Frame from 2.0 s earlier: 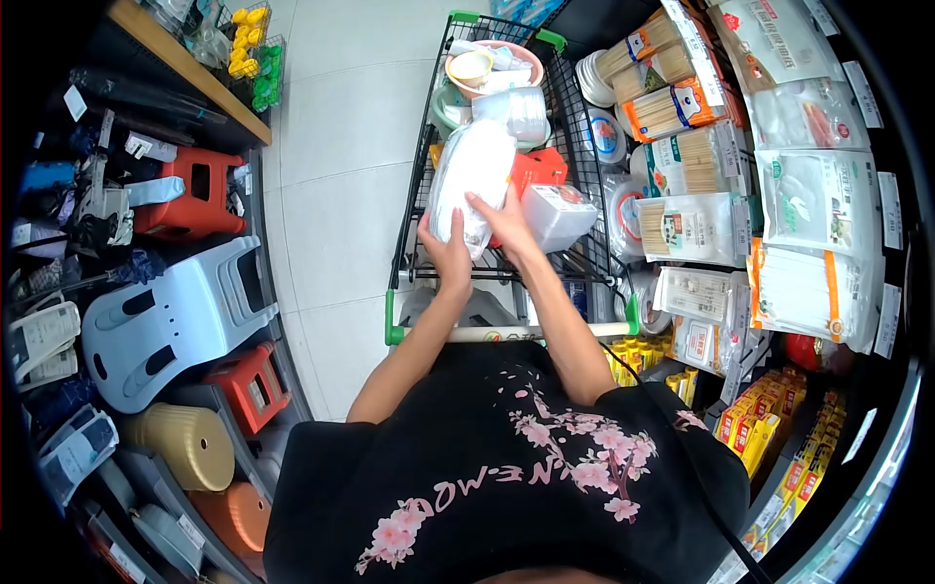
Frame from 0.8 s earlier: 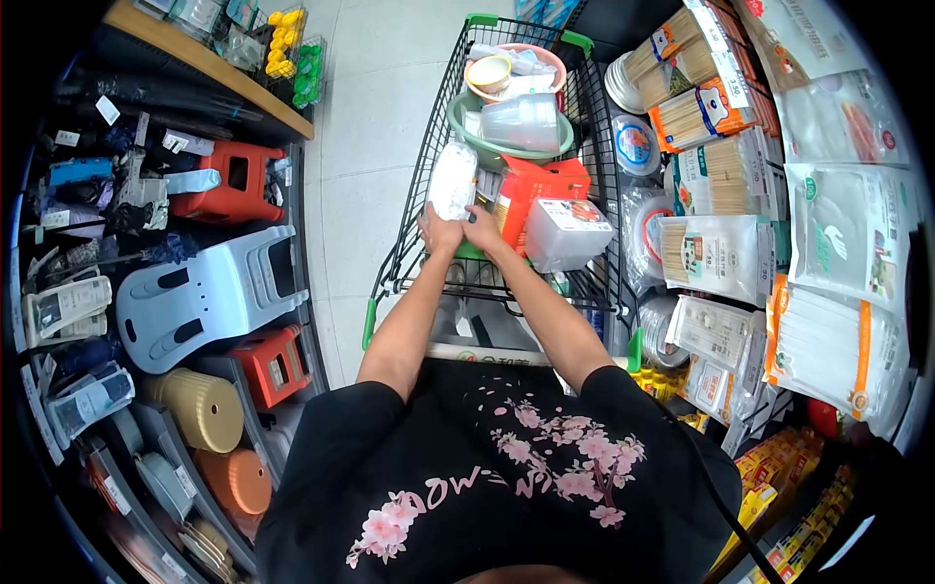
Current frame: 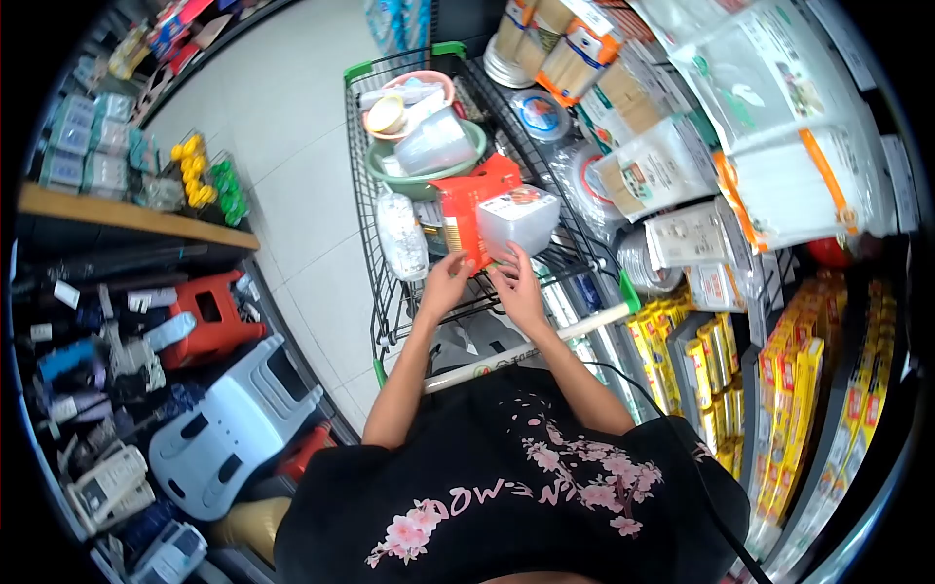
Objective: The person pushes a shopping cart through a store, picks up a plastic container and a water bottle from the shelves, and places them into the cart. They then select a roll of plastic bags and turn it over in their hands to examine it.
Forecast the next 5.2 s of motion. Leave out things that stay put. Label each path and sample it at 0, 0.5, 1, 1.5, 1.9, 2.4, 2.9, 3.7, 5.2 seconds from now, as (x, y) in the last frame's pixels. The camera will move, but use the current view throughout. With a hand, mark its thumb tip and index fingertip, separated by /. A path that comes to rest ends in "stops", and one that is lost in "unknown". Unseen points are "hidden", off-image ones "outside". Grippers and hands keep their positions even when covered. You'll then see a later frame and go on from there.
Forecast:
left hand: (473, 263)/(469, 254) (553, 326)/(557, 318) (619, 452)/(624, 445) (627, 502)/(628, 499) (642, 483)/(642, 480) (672, 417)/(674, 414) (684, 390)/(691, 388) (710, 457)/(734, 446) (683, 552)/(688, 555)
right hand: (494, 269)/(504, 247) (556, 329)/(560, 296) (615, 450)/(624, 430) (621, 506)/(641, 474) (638, 488)/(658, 450) (672, 426)/(685, 376) (680, 399)/(692, 354) (713, 466)/(740, 419) (686, 564)/(715, 532)

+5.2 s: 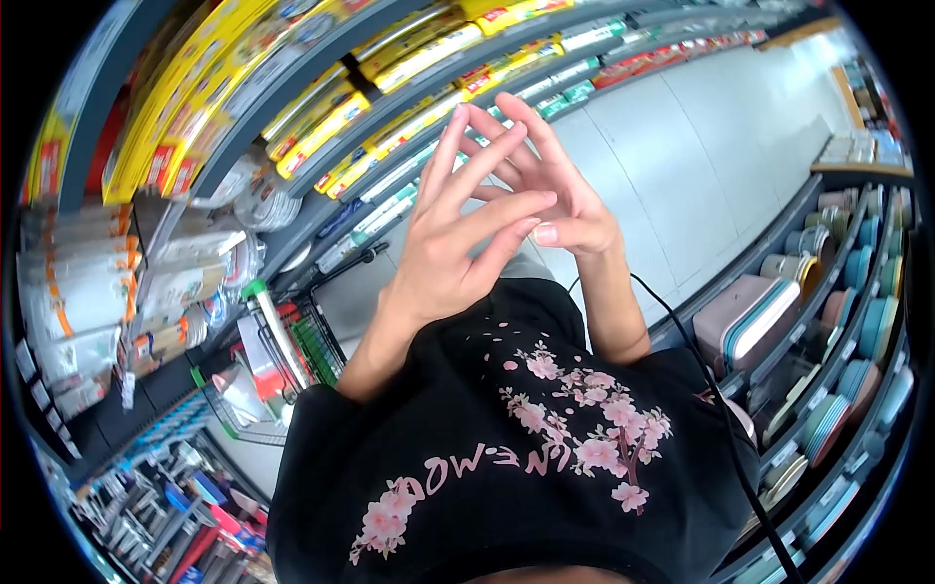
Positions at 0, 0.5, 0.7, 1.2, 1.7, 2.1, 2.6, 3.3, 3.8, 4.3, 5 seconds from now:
left hand: (523, 221)/(547, 197) (284, 355)/(280, 336) (266, 379)/(258, 365) (277, 365)/(268, 358) (357, 279)/(348, 266) (435, 226)/(434, 199) (401, 334)/(307, 227) (335, 404)/(200, 301) (326, 380)/(209, 260) unknown
right hand: (542, 238)/(504, 90) (290, 353)/(226, 266) (263, 382)/(204, 311) (270, 366)/(220, 291) (344, 273)/(294, 164) (416, 224)/(363, 95) (388, 343)/(264, 194) (316, 402)/(211, 275) (312, 375)/(225, 239) (383, 353)/(318, 162) (513, 282)/(495, 106)

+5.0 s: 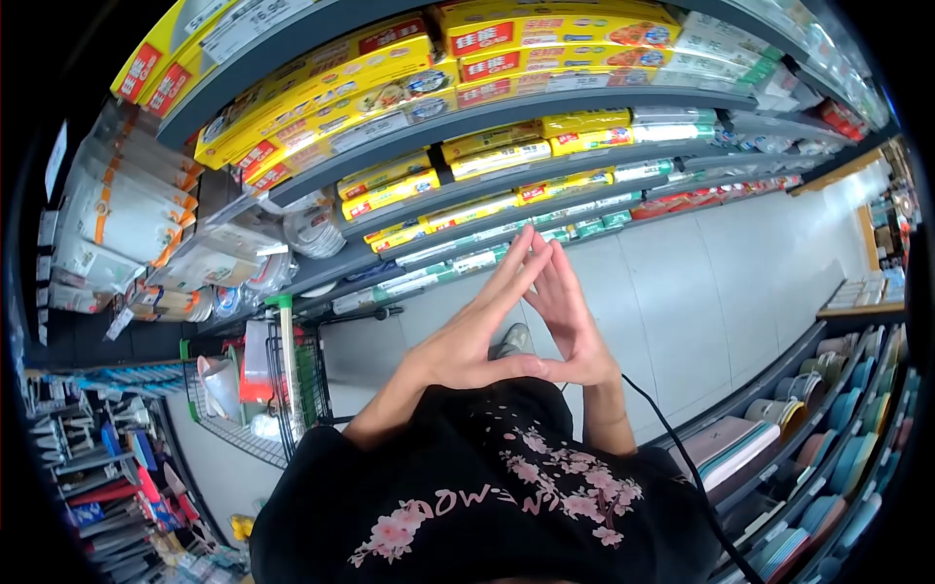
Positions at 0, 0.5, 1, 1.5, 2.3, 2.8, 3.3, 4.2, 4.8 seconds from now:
left hand: (547, 374)/(541, 245) (401, 424)/(307, 314) (346, 445)/(253, 371) (282, 447)/(203, 385) (242, 459)/(176, 396) (293, 403)/(237, 256) (270, 444)/(205, 320) (236, 485)/(176, 415) (236, 489)/(179, 416)
right hand: (527, 374)/(552, 239) (398, 417)/(318, 303) (331, 436)/(266, 371) (270, 443)/(210, 378) (232, 442)/(165, 384) (303, 404)/(254, 246) (282, 434)/(227, 304) (228, 484)/(174, 407) (231, 486)/(178, 408)

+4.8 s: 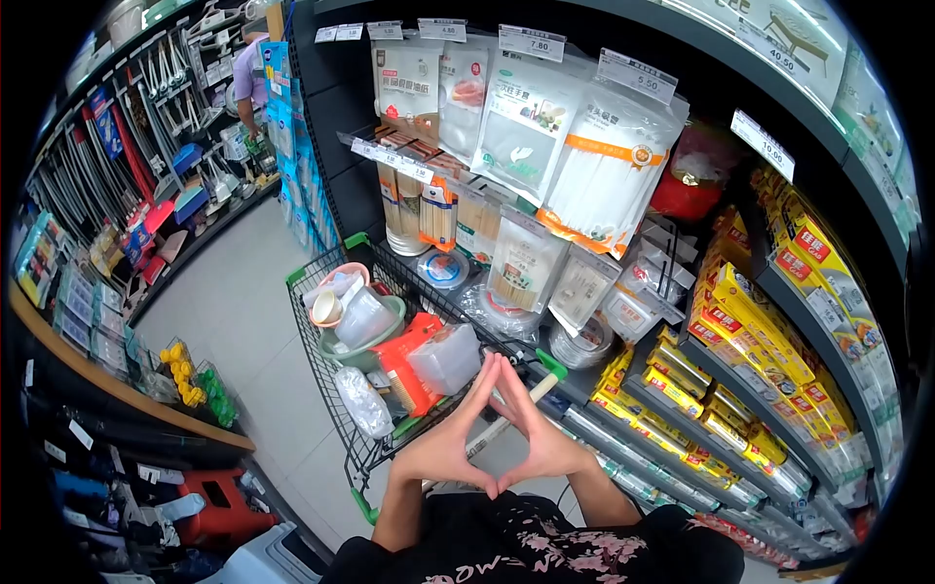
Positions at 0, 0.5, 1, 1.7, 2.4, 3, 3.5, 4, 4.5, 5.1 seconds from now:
right hand: (502, 495)/(509, 358) (542, 491)/(557, 359) unknown

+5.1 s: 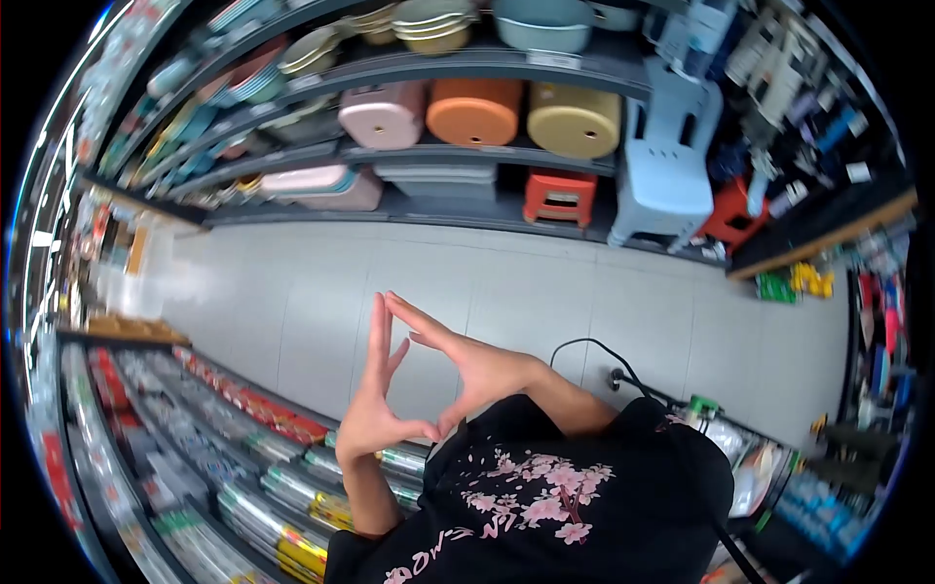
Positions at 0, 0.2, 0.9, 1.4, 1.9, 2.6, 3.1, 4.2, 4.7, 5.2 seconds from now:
left hand: (446, 454)/(382, 302) (469, 435)/(428, 267) (459, 341)/(533, 209) (496, 366)/(644, 305) (533, 460)/(669, 416) (633, 528)/(671, 519) (639, 502)/(643, 495) (558, 484)/(565, 472) (506, 462)/(512, 456) (456, 460)/(462, 452)
right hand: (451, 445)/(400, 297) (474, 425)/(451, 266) (467, 330)/(547, 216) (515, 355)/(649, 318) (556, 454)/(678, 430) (631, 533)/(656, 546) (631, 516)/(634, 521) (551, 495)/(552, 497) (494, 481)/(500, 488) (451, 472)/(455, 476)

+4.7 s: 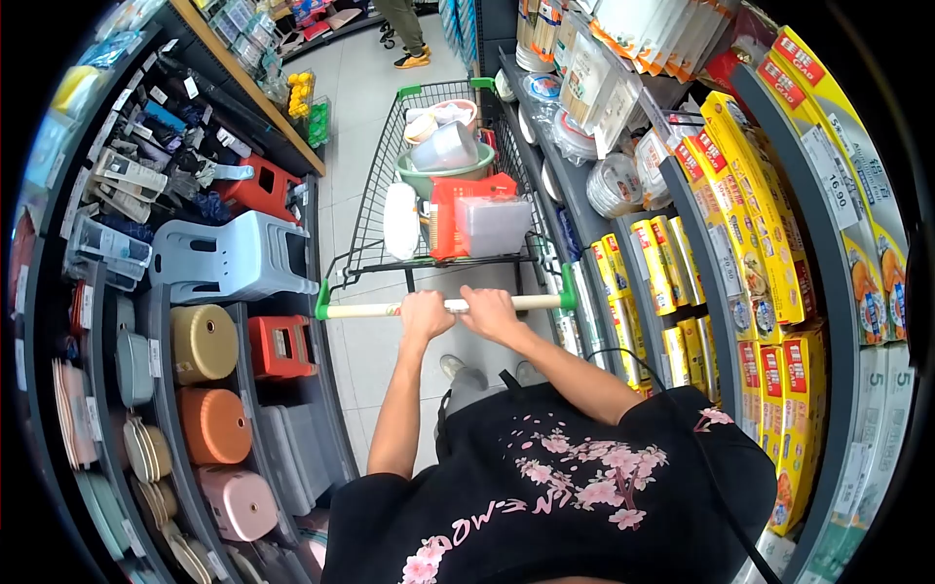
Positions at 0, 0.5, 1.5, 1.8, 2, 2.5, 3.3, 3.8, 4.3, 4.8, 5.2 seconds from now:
left hand: (448, 310)/(444, 307) (467, 358)/(458, 355) (488, 466)/(475, 464) (488, 469)/(479, 469) (490, 475)/(482, 475) (493, 478)/(486, 480) (524, 500)/(520, 501) (533, 524)/(527, 526) (529, 499)/(527, 501) (509, 470)/(510, 471) (496, 446)/(493, 447)
right hand: (466, 311)/(473, 302) (482, 357)/(487, 352) (496, 463)/(500, 457) (498, 464)/(501, 460) (502, 470)/(504, 465) (502, 472)/(503, 467) (526, 492)/(527, 484) (537, 517)/(533, 508) (529, 488)/(519, 481) (500, 459)/(494, 453) (480, 436)/(474, 433)

